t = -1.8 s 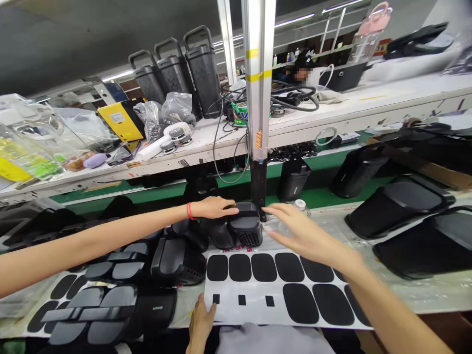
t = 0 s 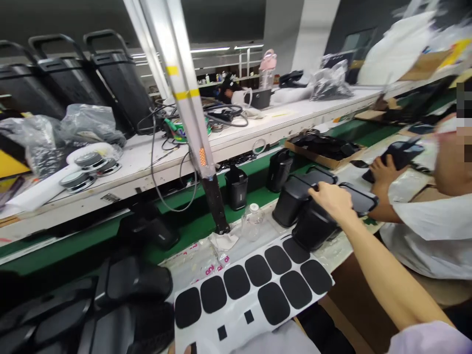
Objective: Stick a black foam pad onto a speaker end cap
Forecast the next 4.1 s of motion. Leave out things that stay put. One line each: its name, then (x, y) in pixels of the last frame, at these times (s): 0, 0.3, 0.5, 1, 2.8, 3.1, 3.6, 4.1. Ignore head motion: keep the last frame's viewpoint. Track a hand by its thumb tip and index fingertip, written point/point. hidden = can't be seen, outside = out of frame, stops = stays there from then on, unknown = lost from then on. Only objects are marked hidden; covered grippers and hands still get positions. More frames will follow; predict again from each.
black speaker with handle: (323, 219) (312, 223) (313, 247) stops
long white sheet of black foam pads: hidden (257, 292) (251, 293) (229, 282) hidden hidden hidden hidden
short white sheet of black foam pads: hidden hidden hidden hidden (195, 334) (198, 303) (231, 308) (228, 285)
right hand: (311, 189)/(318, 193) (304, 190)/(317, 186) (262, 238)/(260, 227) (251, 244)/(248, 241) unknown

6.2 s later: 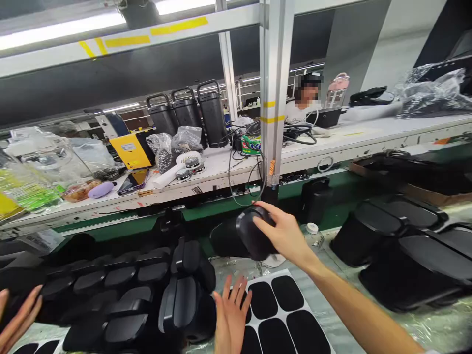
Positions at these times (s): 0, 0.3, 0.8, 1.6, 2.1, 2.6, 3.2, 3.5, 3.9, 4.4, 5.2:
black speaker with handle: (242, 234) (302, 268) (311, 306) (245, 277) (234, 269) (234, 270) (234, 272) (233, 275) (232, 273) (255, 281) (259, 290)
black foam pad with square cutout: (275, 336) (275, 336) (275, 336) (275, 336) (275, 336) (275, 336) (271, 345) (270, 348) outside (320, 276) (253, 278)
left hand: (208, 290)/(220, 269) (230, 255)/(255, 249) (308, 342)/(254, 263) (256, 292)/(217, 263) (244, 285)/(215, 265) (247, 287)/(215, 267) (247, 286)/(215, 267) (248, 290)/(215, 269) (247, 289)/(214, 267) (267, 310)/(236, 277) (280, 334)/(239, 272)
right hand: (254, 218)/(250, 205) (340, 276)/(335, 248) unknown

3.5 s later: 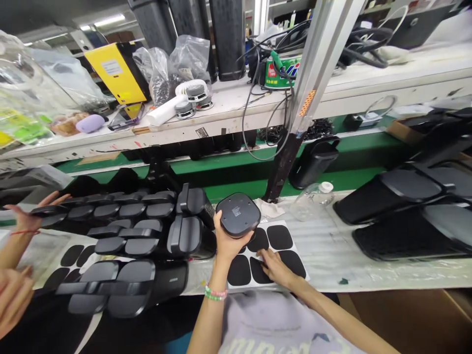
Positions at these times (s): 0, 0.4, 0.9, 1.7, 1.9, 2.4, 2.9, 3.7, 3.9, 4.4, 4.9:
black speaker with handle: (237, 218) (237, 217) (258, 227) (266, 235) (264, 236) (264, 235) (264, 236) (263, 235) (263, 235) (263, 235) (259, 230)
black foam pad with square cutout: (261, 269) (271, 279) (337, 228) (264, 223) (259, 224) (259, 225) (258, 225) (257, 223) (257, 223) (256, 224) (257, 216)
left hand: (249, 231)/(219, 212) (248, 230)/(218, 211) (265, 247)/(239, 220) (275, 265)/(243, 216) stops
right hand: (267, 266)/(257, 259) (285, 279)/(281, 284) (351, 235)/(357, 241) (284, 222)/(297, 228) (280, 223)/(292, 229) (279, 223)/(292, 229) (279, 222)/(292, 228) (277, 221)/(291, 228) (277, 221)/(290, 228) (275, 222)/(288, 229) (254, 227)/(257, 203)

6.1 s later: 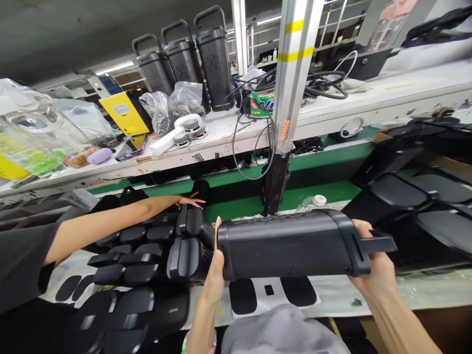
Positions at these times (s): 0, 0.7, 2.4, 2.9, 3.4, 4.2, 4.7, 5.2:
black speaker with handle: (291, 246) (276, 263) (302, 249) (295, 257) (289, 248) (280, 260) (292, 264) (286, 258)
black foam pad with square cutout: (218, 249) (208, 266) hidden hidden hidden hidden hidden hidden
left hand: (213, 249)/(219, 226) (201, 260)/(208, 237) (222, 244)/(236, 243) (218, 254)/(219, 230) (220, 269)/(217, 230) (206, 273)/(202, 239) (215, 244)/(227, 239) (223, 251)/(227, 239)
right hand: (355, 225)/(351, 230) (343, 238)/(337, 231) (404, 218)/(393, 246) (379, 225)/(382, 251) (350, 252)/(337, 215) (351, 228)/(338, 231) (430, 280)/(379, 270) (382, 248)/(364, 232)

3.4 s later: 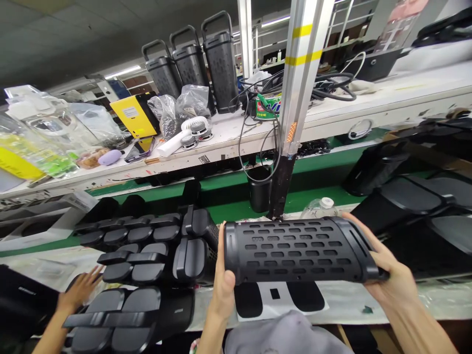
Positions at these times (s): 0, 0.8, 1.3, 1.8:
black speaker with handle: (296, 251) (287, 263) (299, 267) (294, 261)
left hand: (227, 269)/(223, 230) (213, 273)/(208, 240) (221, 245)/(232, 240) (229, 252)/(233, 240)
right hand: (359, 257)/(345, 218) (361, 232)/(347, 234) (447, 288)/(391, 276) (395, 252)/(376, 236)

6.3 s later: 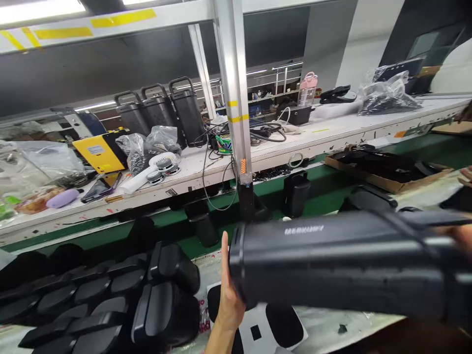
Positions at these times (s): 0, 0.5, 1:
black speaker with handle: (343, 264) (278, 297) (255, 285)
left hand: (224, 292)/(227, 240) (248, 319)/(219, 265) (194, 289)/(198, 274)

